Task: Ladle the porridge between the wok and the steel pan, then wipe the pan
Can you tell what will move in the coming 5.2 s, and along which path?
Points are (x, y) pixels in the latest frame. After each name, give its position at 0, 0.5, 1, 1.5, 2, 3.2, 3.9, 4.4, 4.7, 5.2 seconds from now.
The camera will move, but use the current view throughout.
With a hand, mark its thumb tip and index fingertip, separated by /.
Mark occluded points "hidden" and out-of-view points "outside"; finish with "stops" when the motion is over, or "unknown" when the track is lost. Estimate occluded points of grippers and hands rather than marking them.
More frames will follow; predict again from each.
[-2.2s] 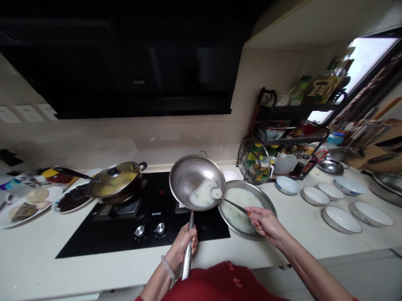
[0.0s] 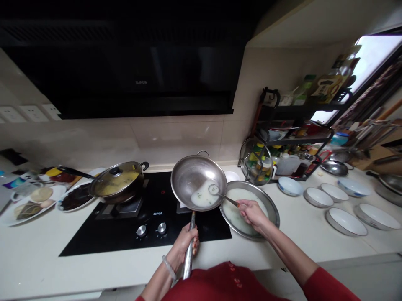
metal ladle: (225, 198) (243, 206) (263, 202) (236, 200) (223, 197) (242, 204) (258, 213) (231, 196) (223, 199) (225, 200)
right hand: (238, 206)/(235, 202) (262, 219)/(256, 214) (281, 238)/(273, 227) (252, 216)/(246, 210) (230, 204)/(226, 201) (261, 218)/(256, 213) (279, 247)/(268, 231) (244, 210)/(239, 204) (232, 209)/(227, 204) (238, 207)/(234, 203)

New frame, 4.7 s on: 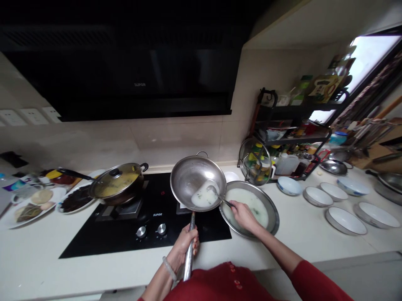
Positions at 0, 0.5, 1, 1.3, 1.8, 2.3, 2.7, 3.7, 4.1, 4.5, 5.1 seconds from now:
metal ladle: (222, 199) (224, 200) (243, 204) (256, 212) (268, 202) (235, 199) (223, 198) (252, 205) (262, 200) (242, 198) (223, 199)
right hand: (232, 209)/(226, 204) (237, 207)/(233, 203) (261, 216)/(256, 211) (274, 228)/(268, 223) (288, 235)/(281, 224) (247, 211)/(241, 205) (233, 206)/(228, 203) (269, 218)/(264, 213) (284, 236)/(274, 223) (257, 217)/(250, 207) (234, 205)/(228, 204)

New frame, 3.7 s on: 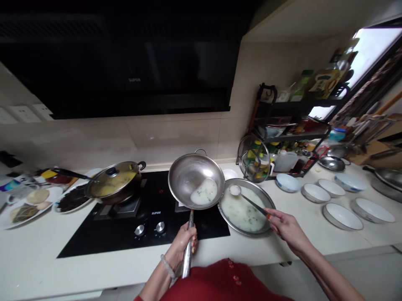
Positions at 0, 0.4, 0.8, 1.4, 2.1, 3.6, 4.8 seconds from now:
metal ladle: (250, 202) (261, 198) (240, 196) (221, 197) (226, 197) (222, 196) (264, 200)
right hand: (268, 215)/(262, 210) (282, 233)/(272, 220) (255, 215)/(249, 205) (232, 203)/(226, 202) (241, 207)/(238, 202) (234, 199)/(229, 200) (287, 225)/(275, 214)

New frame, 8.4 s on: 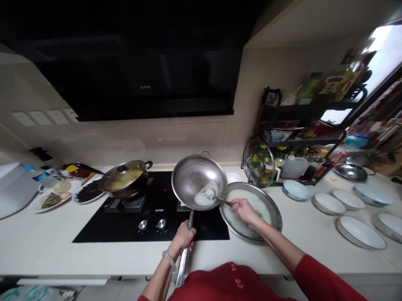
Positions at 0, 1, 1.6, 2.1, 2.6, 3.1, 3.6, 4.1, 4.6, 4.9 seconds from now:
metal ladle: (222, 201) (236, 200) (273, 203) (243, 200) (221, 198) (225, 199) (236, 200) (266, 201) (253, 205) (228, 194)
right hand: (231, 205)/(228, 204) (254, 210)/(249, 206) (295, 236)/(283, 223) (258, 214)/(252, 208) (231, 204)/(226, 202) (236, 206)/(233, 202) (254, 210)/(249, 206) (285, 231)/(275, 220) (269, 220)/(263, 214) (240, 206)/(233, 200)

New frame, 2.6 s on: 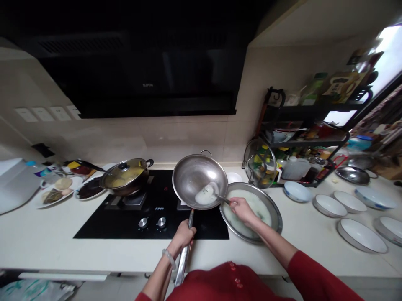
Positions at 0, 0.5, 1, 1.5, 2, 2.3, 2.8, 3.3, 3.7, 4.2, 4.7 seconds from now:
metal ladle: (222, 198) (225, 199) (237, 200) (267, 202) (254, 205) (229, 194) (224, 199) (228, 201) (249, 206) (272, 208) hidden
right hand: (231, 204)/(226, 202) (237, 206)/(234, 202) (254, 211)/(250, 206) (286, 233)/(276, 221) (269, 221)/(263, 215) (240, 206)/(234, 200) (236, 206)/(232, 202) (243, 208)/(239, 204) (267, 220)/(260, 214) (295, 244)/(282, 228) unknown

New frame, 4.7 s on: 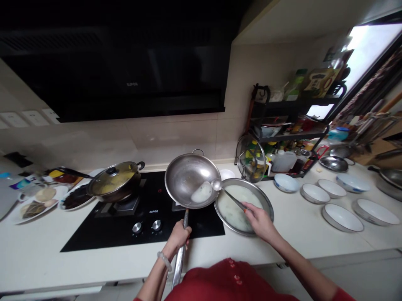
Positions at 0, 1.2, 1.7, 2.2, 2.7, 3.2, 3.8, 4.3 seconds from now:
metal ladle: hidden (232, 200) (256, 204) (240, 194) (217, 195) (220, 196) (245, 202) (256, 201)
left hand: (190, 230)/(189, 226) (191, 229)/(189, 226) (190, 229)/(189, 227) (191, 230)/(188, 226) (191, 230)/(189, 225) (190, 229)/(189, 226) (193, 228)/(189, 226) (193, 218)/(191, 226)

